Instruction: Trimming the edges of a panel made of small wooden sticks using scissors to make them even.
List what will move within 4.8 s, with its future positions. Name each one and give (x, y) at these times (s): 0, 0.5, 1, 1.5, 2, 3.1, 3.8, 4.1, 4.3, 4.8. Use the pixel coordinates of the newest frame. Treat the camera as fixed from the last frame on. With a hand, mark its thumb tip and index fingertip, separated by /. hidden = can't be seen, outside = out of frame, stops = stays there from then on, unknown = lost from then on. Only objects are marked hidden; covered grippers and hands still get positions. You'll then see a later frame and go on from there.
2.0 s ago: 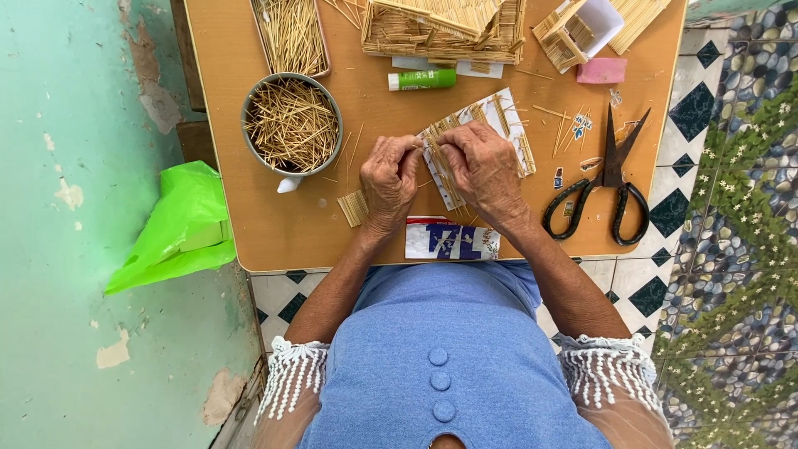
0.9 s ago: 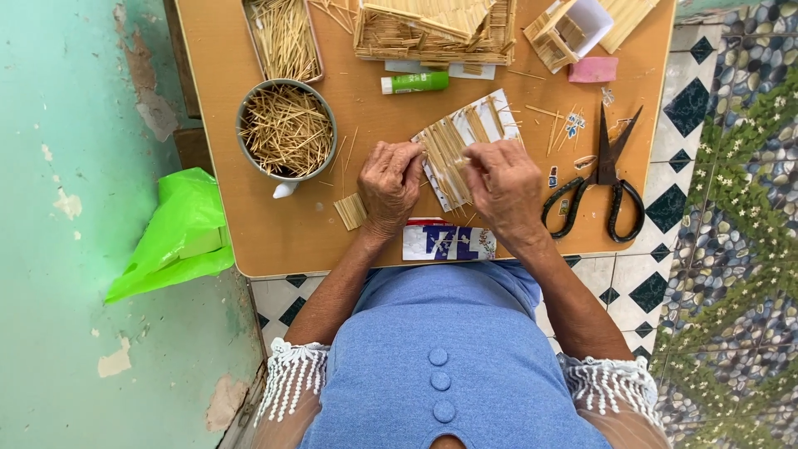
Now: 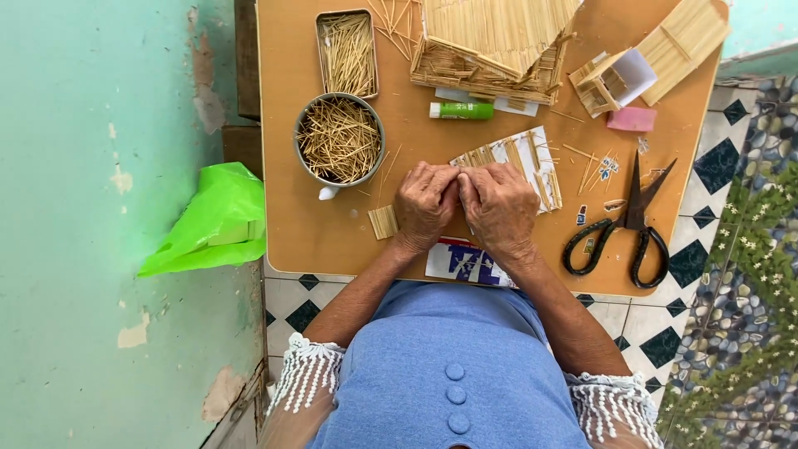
black scissors: (632, 217) (632, 217) (632, 217) (632, 217) (632, 217) (636, 222) (507, 209) (504, 209) (508, 207) (500, 204)
left hand: (459, 176)/(459, 174) (465, 179)/(465, 177) (479, 181)/(479, 181) (475, 180)/(472, 180) (475, 160)/(473, 161) (473, 160)/(470, 155) (470, 163)/(469, 164) stops
right hand: (463, 174)/(462, 173) (466, 179)/(470, 178) (521, 225)/(525, 209) (531, 241)/(565, 217) (520, 214)/(561, 181) (619, 267)/(662, 238) (509, 239)/(531, 204) (509, 238)/(528, 202) (511, 237)/(532, 202) (503, 234)/(521, 199)

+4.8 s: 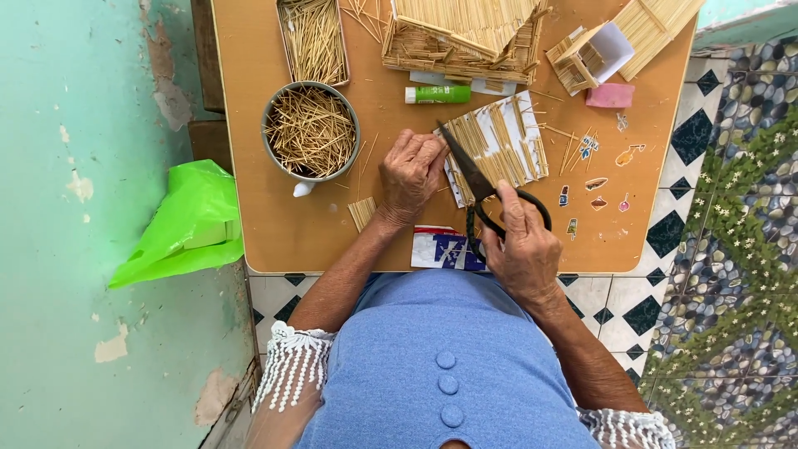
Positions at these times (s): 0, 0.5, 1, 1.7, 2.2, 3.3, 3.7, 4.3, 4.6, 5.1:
right hand: (485, 218)/(502, 183) (489, 219)/(513, 184) (487, 217)/(505, 185) (489, 218)/(517, 187) (488, 217)/(512, 184) (488, 215)/(506, 183) (490, 215)/(516, 183) (493, 212)/(519, 181) (495, 211)/(520, 179) (484, 212)/(500, 178)

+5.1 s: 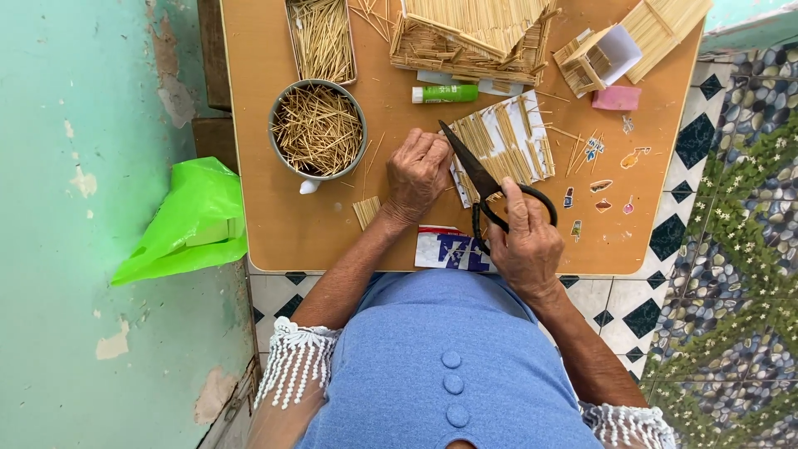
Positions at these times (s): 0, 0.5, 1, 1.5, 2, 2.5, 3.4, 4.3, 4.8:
black scissors: (486, 186) (499, 187) (495, 182) (484, 181) (513, 188) (512, 189) (631, 210) (608, 206) (604, 204)
thin wooden toothpick: hidden hidden hidden hidden (461, 133) (458, 134) (459, 138) (435, 179) (465, 212)
left hand: (449, 142)/(444, 153) (452, 143)/(449, 148) (450, 143)/(448, 149) (449, 142)/(444, 153) (443, 148)/(450, 143) (430, 150)/(446, 142) (443, 143)/(437, 148) (411, 184)/(414, 191) (457, 210)/(456, 212)
right hand: (489, 213)/(507, 180) (500, 212)/(526, 185) (498, 210)/(519, 181) (491, 210)/(506, 174) (503, 217)/(534, 188) (503, 218)/(535, 190) (602, 240)/(651, 224) (584, 231)/(620, 216) (481, 217)/(478, 214)

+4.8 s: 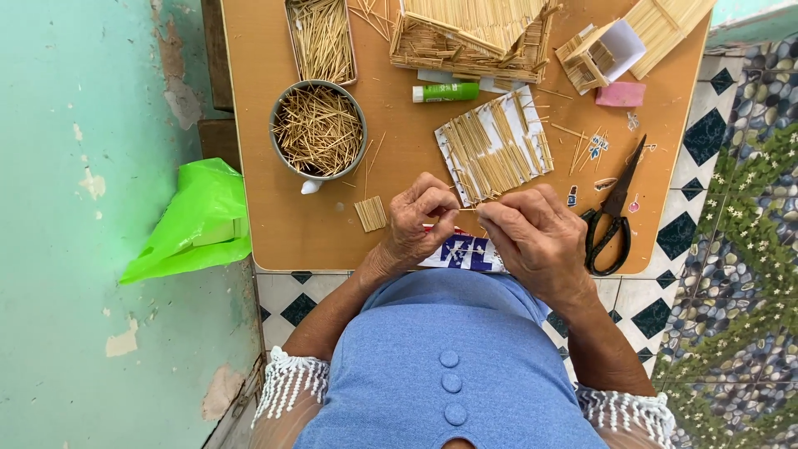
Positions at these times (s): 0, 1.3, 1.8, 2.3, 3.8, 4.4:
thin wooden toothpick: (466, 210) (450, 143) (460, 159) (460, 169) hidden hidden
left hand: (460, 207)/(458, 209) (439, 153)/(439, 141) (453, 165)/(446, 150) (440, 166)/(440, 169) (377, 215)/(371, 200) (291, 154)/(286, 143)
right hand: (482, 214)/(480, 211) (462, 138)/(466, 143) (477, 159)/(481, 164) (489, 156)/(475, 171) (335, 39)/(329, 45) (339, 95)/(343, 101)

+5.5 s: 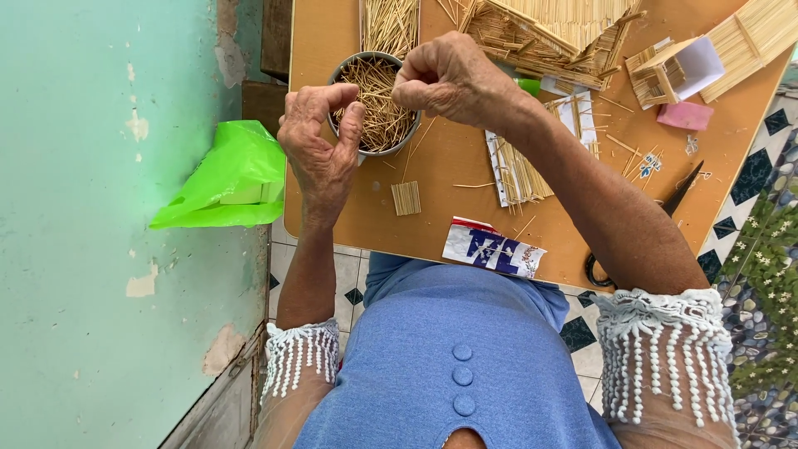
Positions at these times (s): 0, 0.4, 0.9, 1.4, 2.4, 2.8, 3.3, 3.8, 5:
thin wooden toothpick: (379, 100) (382, 111) (383, 102) (422, 114) (492, 147) (514, 163) (512, 159) (515, 144) (502, 136)
left hand: (358, 103)/(355, 92) (349, 101)/(353, 106) (345, 94)/(347, 98) (356, 91)/(359, 100) (484, 150)/(482, 141) (510, 163)/(514, 157) (494, 167)/(497, 157) (485, 161)/(482, 157) (488, 132)/(489, 132)
right hand: (399, 93)/(409, 106) (387, 86)/(393, 105) (412, 102)/(423, 116) (450, 117)/(458, 132) (491, 155)/(511, 149) (520, 152)/(530, 151) (529, 145)/(536, 150) (525, 137)/(531, 141) (514, 129)/(514, 129)

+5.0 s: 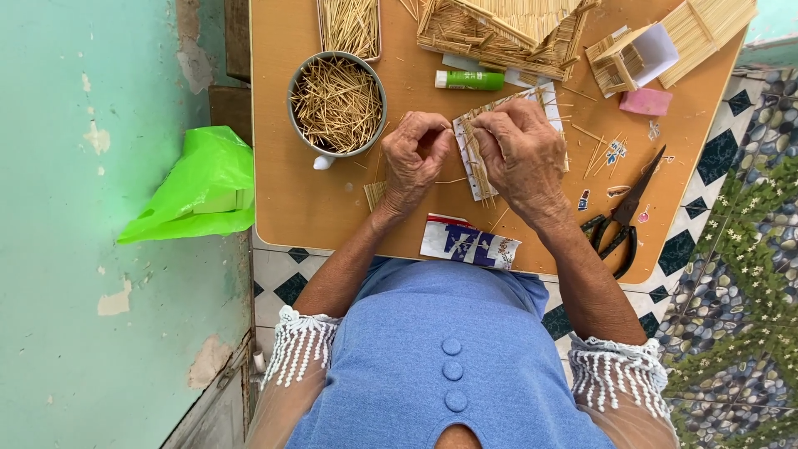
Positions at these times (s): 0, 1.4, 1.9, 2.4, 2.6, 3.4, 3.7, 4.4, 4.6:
right hand: (477, 123)/(477, 123) (478, 137)/(471, 135) (482, 142)/(471, 140) (474, 147)/(471, 140) (474, 147)/(468, 140) (473, 145)/(468, 142) (473, 144)/(468, 143) (467, 142)/(466, 141) (467, 141)/(467, 142)

